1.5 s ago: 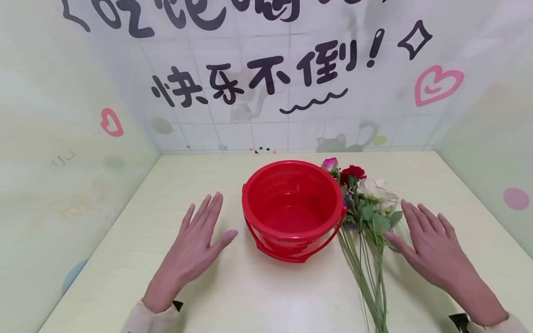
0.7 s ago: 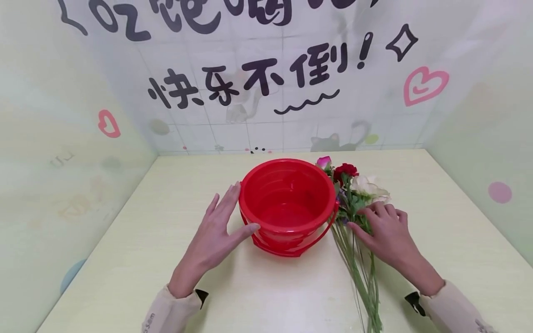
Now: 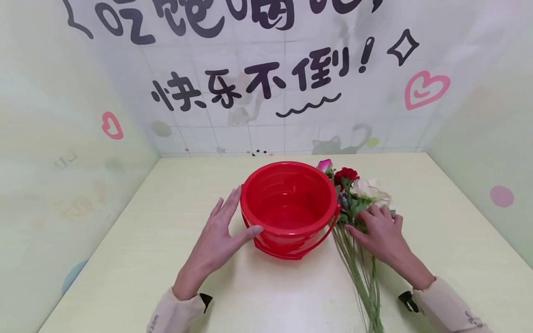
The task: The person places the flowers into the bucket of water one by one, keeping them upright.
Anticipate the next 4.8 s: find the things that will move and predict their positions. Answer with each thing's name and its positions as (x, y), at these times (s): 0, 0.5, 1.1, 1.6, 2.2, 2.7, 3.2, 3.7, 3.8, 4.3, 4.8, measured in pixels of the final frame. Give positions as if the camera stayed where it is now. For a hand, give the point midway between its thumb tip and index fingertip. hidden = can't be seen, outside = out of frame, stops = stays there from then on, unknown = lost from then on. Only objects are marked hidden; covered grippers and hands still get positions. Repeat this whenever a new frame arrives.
red carnation: (347, 191) (347, 191) (347, 191) (348, 190) (348, 182) (359, 156) (366, 118) (372, 105) (374, 104) (376, 104) (362, 113)
right hand: (344, 226) (344, 225) (341, 223) (344, 220) (349, 209) (355, 186) (353, 149) (356, 135) (357, 134) (355, 130) (345, 132)

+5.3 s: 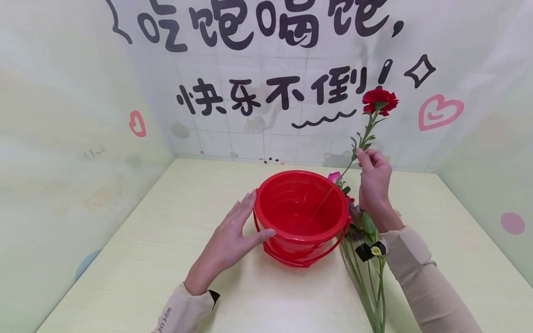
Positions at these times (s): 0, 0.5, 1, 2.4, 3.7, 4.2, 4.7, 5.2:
red carnation: (367, 132) (343, 141) (329, 147) (325, 153) stops
right hand: (350, 151) (330, 162) (316, 173) (311, 178) (331, 177) (363, 190) (375, 209) (377, 226)

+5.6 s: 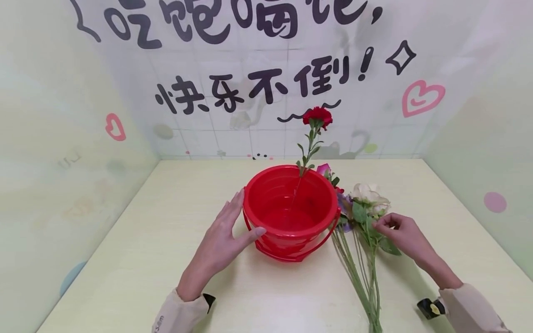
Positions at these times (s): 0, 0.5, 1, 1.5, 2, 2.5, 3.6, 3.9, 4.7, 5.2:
cream white rose: (368, 219) (368, 219) (368, 218) (369, 216) (369, 212) (375, 206) (372, 185) (372, 180) (368, 145) (369, 128)
right hand: (367, 228) (360, 231) (357, 231) (356, 228) (358, 223) (361, 213) (361, 193) (361, 187) (356, 155) (357, 135)

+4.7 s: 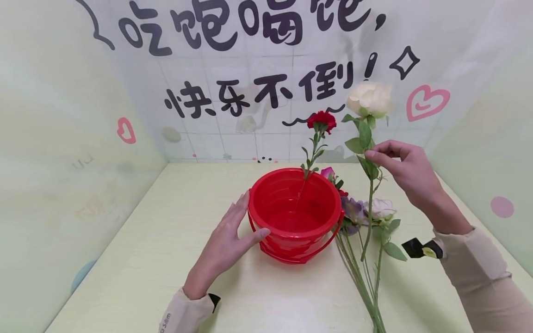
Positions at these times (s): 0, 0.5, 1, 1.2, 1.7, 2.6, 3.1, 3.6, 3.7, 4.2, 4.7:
cream white rose: (369, 148) (369, 131) (376, 116) (372, 121) (347, 145) (327, 161) stops
right hand: (359, 158) (360, 138) (364, 118) (361, 121) (338, 143) (318, 162) (315, 165) (316, 166) (317, 166) (327, 168) (344, 174)

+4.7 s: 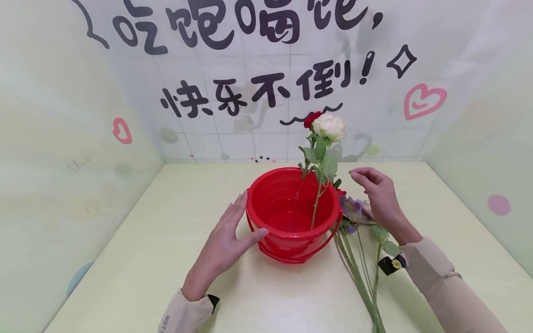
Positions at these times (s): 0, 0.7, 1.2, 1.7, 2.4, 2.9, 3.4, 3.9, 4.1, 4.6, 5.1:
pale pink rose: (381, 238) (381, 238) (381, 238) (381, 238) (381, 238) (378, 236) (378, 234) (382, 226) (390, 216) (399, 202) (397, 182)
right hand: (342, 173) (367, 200) (374, 222) (378, 239) (373, 250) (368, 252) (367, 249) (371, 241) (377, 233) (385, 215) (383, 196)

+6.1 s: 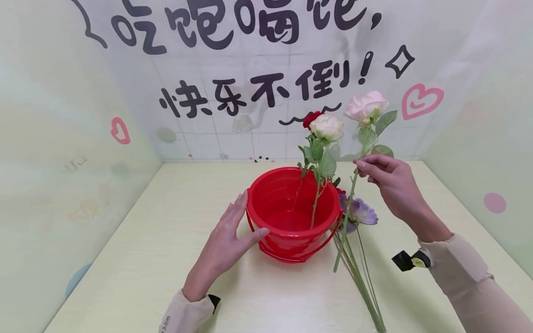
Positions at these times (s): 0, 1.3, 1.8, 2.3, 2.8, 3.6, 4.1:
pale pink rose: (363, 153) (369, 134) (365, 141) (354, 152) (347, 158) (343, 163) (340, 166)
right hand: (348, 165) (353, 140) (348, 150) (335, 163) (330, 172) (325, 178) (323, 181)

